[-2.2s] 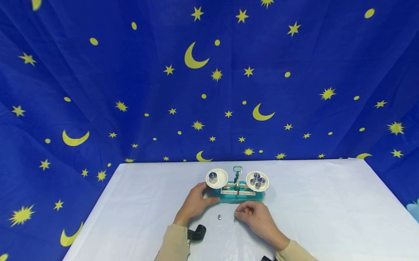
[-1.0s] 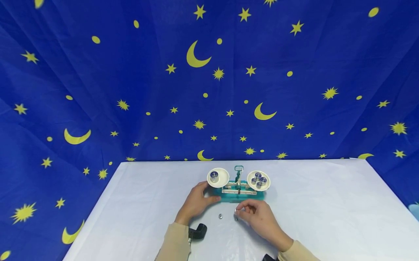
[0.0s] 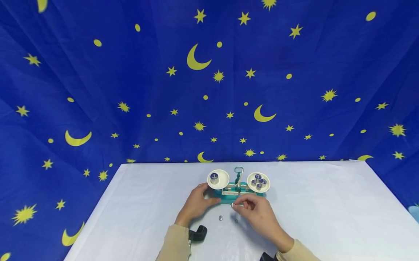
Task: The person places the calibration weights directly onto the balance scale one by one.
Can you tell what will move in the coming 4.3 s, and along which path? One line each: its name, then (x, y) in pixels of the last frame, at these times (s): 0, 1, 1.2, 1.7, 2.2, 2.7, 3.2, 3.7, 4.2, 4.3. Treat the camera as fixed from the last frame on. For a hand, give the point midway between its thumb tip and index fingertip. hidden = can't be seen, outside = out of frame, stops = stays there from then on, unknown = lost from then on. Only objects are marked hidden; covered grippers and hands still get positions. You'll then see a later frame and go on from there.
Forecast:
medium silver calibration weight: (232, 205) (227, 193) (226, 190) (223, 184) (221, 182) (219, 183) stops
right hand: (232, 207) (226, 193) (226, 191) (223, 186) (221, 183) (219, 183) stops

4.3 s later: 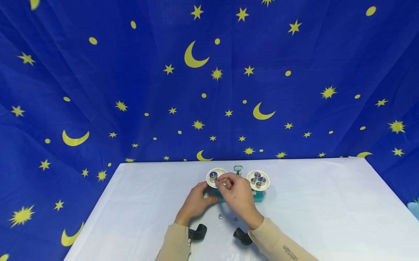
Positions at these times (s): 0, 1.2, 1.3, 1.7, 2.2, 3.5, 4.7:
right hand: (215, 182) (220, 197) (220, 198) (219, 202) (218, 207) (217, 216) (218, 217)

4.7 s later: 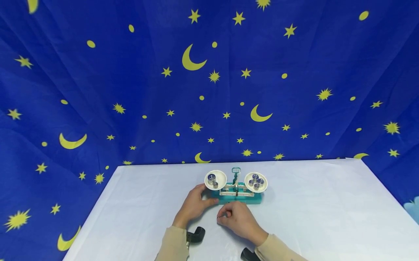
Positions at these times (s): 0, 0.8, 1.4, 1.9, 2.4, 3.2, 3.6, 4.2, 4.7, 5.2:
small silver calibration weight: (218, 220) (218, 219) (218, 217) (218, 213) (220, 205) (221, 192) (221, 187) (219, 182) (219, 180) (218, 179)
right hand: (216, 219) (216, 217) (216, 214) (217, 211) (218, 206) (220, 193) (220, 188) (218, 182) (217, 180) (216, 178)

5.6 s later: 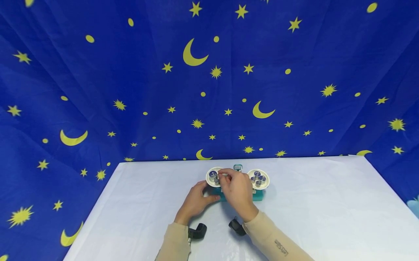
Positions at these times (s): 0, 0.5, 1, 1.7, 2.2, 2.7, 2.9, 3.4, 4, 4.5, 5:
right hand: (218, 174) (217, 173) (219, 174) (224, 181) (227, 190) (230, 200) (230, 202) (232, 208) (231, 212) (231, 215) (232, 218)

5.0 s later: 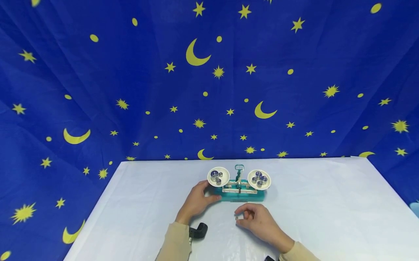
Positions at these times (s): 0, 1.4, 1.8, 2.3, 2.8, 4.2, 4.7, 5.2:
tiny silver calibration weight: (236, 218) (236, 219) (236, 219) (235, 219) (235, 218) (234, 213) (232, 207) (231, 202)
right hand: (234, 218) (233, 220) (233, 220) (233, 221) (233, 219) (233, 213) (231, 208) (229, 204)

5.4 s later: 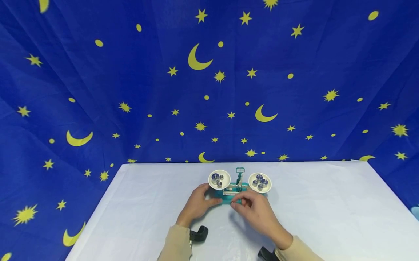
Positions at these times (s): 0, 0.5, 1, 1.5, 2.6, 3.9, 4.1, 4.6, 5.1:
tiny silver calibration weight: (231, 203) (230, 198) (228, 193) (228, 189) (225, 183) stops
right hand: (230, 205) (228, 200) (227, 195) (227, 191) (224, 184) stops

